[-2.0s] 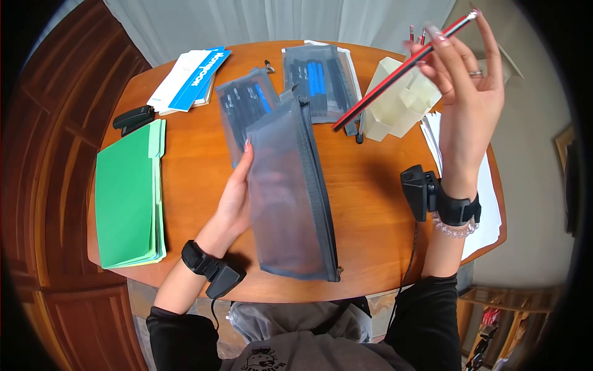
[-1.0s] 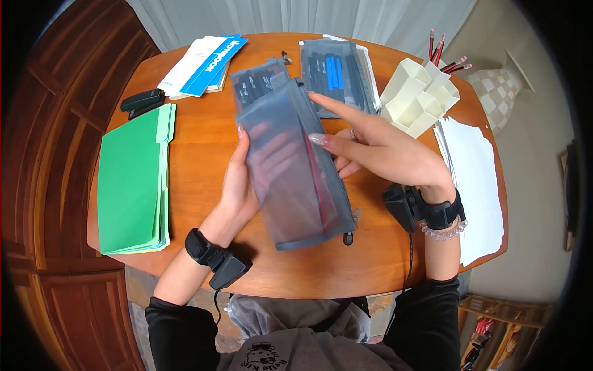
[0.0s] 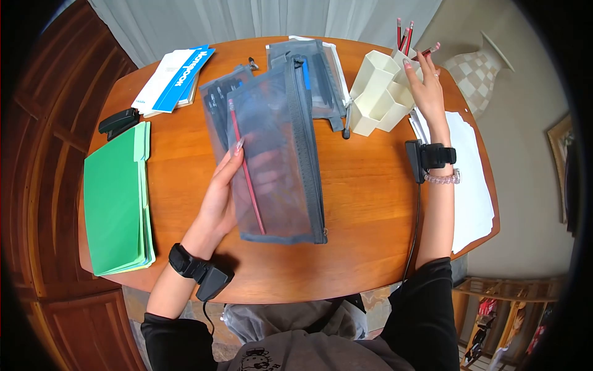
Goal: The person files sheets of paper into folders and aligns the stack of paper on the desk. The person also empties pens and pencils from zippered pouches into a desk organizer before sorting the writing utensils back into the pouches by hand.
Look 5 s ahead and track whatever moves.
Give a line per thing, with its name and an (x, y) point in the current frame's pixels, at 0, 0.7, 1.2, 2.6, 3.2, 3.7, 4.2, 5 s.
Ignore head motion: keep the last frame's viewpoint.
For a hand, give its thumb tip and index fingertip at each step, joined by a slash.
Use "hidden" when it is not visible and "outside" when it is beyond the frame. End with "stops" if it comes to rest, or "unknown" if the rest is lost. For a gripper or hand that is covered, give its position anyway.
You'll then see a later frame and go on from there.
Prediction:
gray mesh zipper pouch: (278, 156) (276, 159) (273, 176) (281, 172) stops
red and black pencil: (246, 167) (246, 168) (238, 185) (248, 180) stops
red and black pencil: (422, 57) (401, 51) (265, 180) (267, 174) (259, 175) (249, 181) stops
red and black pencil: hidden hidden hidden (446, 54) (277, 172) (253, 180) stops
red and black pencil: hidden hidden hidden hidden (423, 58) (423, 58) (426, 54) (465, 45)
left hand: (234, 146)/(251, 135) (236, 149)/(254, 137) (233, 146)/(253, 139) (240, 149)/(258, 136) (232, 148)/(249, 133) (259, 169)/(256, 137) stops
right hand: (407, 63)/(418, 52) (439, 33)/(468, 16) (295, 134)/(284, 105) (468, 45)/(498, 50) (302, 136)/(292, 124) (406, 56)/(425, 37) (436, 54)/(446, 44) (475, 48)/(491, 42)

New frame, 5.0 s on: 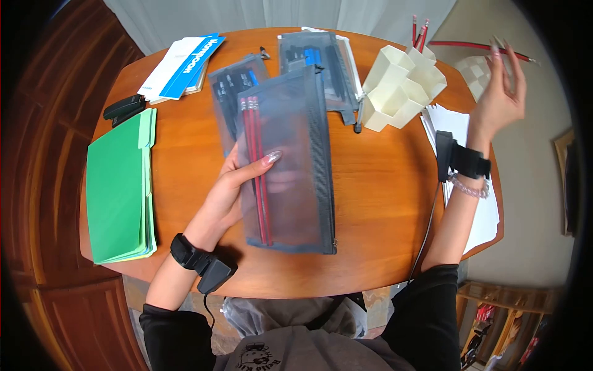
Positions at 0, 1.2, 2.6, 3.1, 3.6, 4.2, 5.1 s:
gray mesh zipper pouch: (288, 163) (262, 162) (277, 171) (277, 167) (276, 166) (273, 175) (270, 166)
red and black pencil: (420, 38) hidden (265, 171) (264, 168) (263, 168) (268, 173) (263, 167)
red and black pencil: (424, 35) (424, 35) (424, 35) (424, 35) (438, 34) (330, 62) (359, 43)
left hand: (268, 158)/(263, 121) (227, 147)/(255, 135) (244, 148)/(262, 136) (244, 147)/(266, 137) (240, 146)/(262, 133) (242, 148)/(260, 136) (236, 141)/(261, 135)
right hand: (493, 51)/(508, 47) (396, 47)/(414, 25) (329, 76)/(325, 53) (391, 53)/(408, 38) (431, 36)/(434, 28) (355, 44)/outside (396, 28)/(430, 15)

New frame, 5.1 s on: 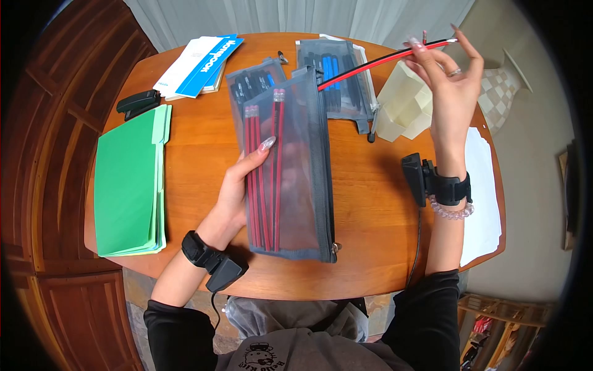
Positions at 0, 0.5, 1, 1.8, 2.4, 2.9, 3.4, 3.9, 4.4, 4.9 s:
gray mesh zipper pouch: (289, 170) (297, 167) (298, 170) (297, 172) (293, 172) (275, 178) (327, 197) (314, 255) (304, 239) (304, 239)
red and black pencil: (385, 59) (284, 180) (286, 179) (286, 177) (286, 178) (269, 182) (286, 200) (305, 220) (326, 242) (326, 242)
red and black pencil: (424, 38) (424, 38) (424, 38) (445, 60) (374, 70) (294, 176) (317, 220) (326, 229) (336, 239) (336, 239)
left hand: (258, 144)/(281, 139) (268, 152)/(283, 139) (268, 154)/(286, 143) (268, 153)/(286, 143) (267, 153)/(288, 137) (268, 136)/(266, 111) (317, 171)/(304, 124) (321, 265)/(280, 217) (314, 304)/(323, 272) (302, 302)/(300, 301)
right hand: (418, 46)/(448, 34) (313, 124)/(315, 106) (424, 66)/(429, 52) (481, 51)/(497, 39) (401, 56)/(434, 28) (320, 161)/(325, 104) (360, 225)/(407, 152) (356, 283)/(349, 269) (337, 308)/(359, 273) (329, 300)/(337, 292)

